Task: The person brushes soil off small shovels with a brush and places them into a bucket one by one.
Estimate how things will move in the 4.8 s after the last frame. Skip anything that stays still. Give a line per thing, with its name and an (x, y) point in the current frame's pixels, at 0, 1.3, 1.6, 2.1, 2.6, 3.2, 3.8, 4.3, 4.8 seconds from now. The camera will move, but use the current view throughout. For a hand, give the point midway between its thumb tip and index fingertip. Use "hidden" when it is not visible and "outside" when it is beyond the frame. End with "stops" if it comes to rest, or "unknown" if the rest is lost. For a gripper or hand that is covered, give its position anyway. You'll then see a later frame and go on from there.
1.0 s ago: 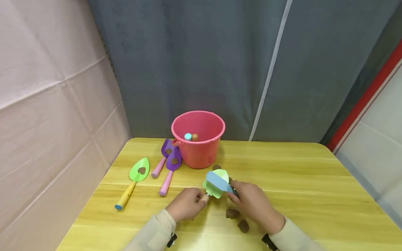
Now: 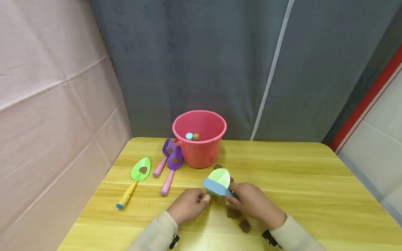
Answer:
blue cleaning brush: (218, 188) (240, 171) (239, 172) (238, 171) (231, 168) (219, 182) (228, 177) (236, 175) (215, 186)
light green shovel with wooden handle: (212, 192) (213, 188) (208, 179) (209, 180) (209, 183) (211, 188) (211, 189) stops
left hand: (208, 206) (203, 195) (201, 192) (203, 192) (204, 198) (208, 201) (207, 204) (205, 207) (207, 203)
right hand: (230, 198) (247, 184) (247, 185) (246, 183) (238, 183) (230, 195) (237, 190) (244, 187) (226, 197)

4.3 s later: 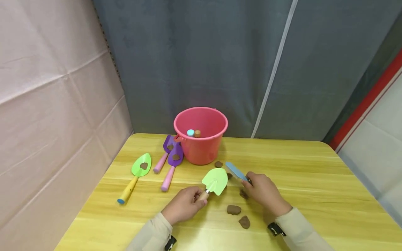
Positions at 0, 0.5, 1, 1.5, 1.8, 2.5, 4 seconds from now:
blue cleaning brush: (237, 172) (216, 182) (232, 167) (221, 174) (234, 164) (227, 169) hidden
right hand: (244, 184) (227, 193) (239, 181) (230, 187) (240, 178) (235, 182) unknown

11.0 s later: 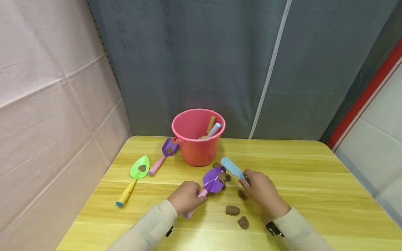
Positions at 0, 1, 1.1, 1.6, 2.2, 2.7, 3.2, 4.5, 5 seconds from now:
blue cleaning brush: (233, 168) (228, 176) (230, 175) (226, 173) (226, 173) (226, 172) (221, 177) (230, 168) (239, 162)
pointed purple shovel with pink handle: (206, 190) (205, 191) (205, 191) (207, 190) (208, 189) (207, 189) (208, 188) (207, 186) (207, 180)
left hand: (203, 203) (201, 203) (200, 203) (203, 202) (202, 199) (202, 199) (203, 199) (203, 196) (201, 188)
right hand: (241, 183) (238, 189) (240, 188) (235, 188) (236, 187) (236, 186) (232, 189) (239, 180) (246, 173)

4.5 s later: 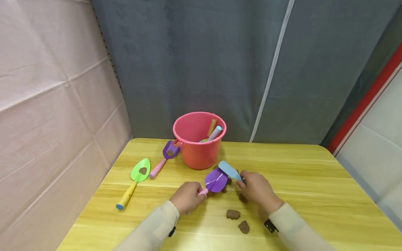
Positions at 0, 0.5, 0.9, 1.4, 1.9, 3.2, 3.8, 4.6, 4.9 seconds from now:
blue cleaning brush: (231, 172) (240, 165) (235, 160) (222, 167) (223, 171) (223, 177) stops
pointed purple shovel with pink handle: (208, 189) (208, 183) (208, 176) (210, 176) (212, 180) (212, 185) stops
left hand: (203, 199) (202, 191) (206, 186) (207, 187) (208, 190) (207, 194) stops
right hand: (240, 184) (247, 177) (241, 173) (231, 180) (232, 183) (233, 189) stops

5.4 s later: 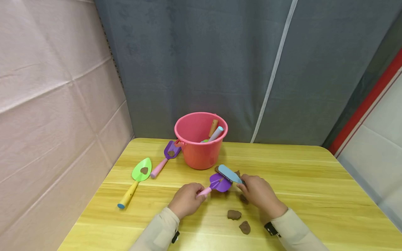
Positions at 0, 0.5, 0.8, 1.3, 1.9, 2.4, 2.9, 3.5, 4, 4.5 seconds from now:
blue cleaning brush: (231, 175) (241, 172) (242, 170) (219, 184) (230, 177) (238, 174) (224, 180) (234, 177) (225, 179) (232, 175)
right hand: (241, 187) (251, 184) (251, 182) (231, 196) (238, 189) (247, 186) (236, 192) (243, 189) (234, 192) (240, 188)

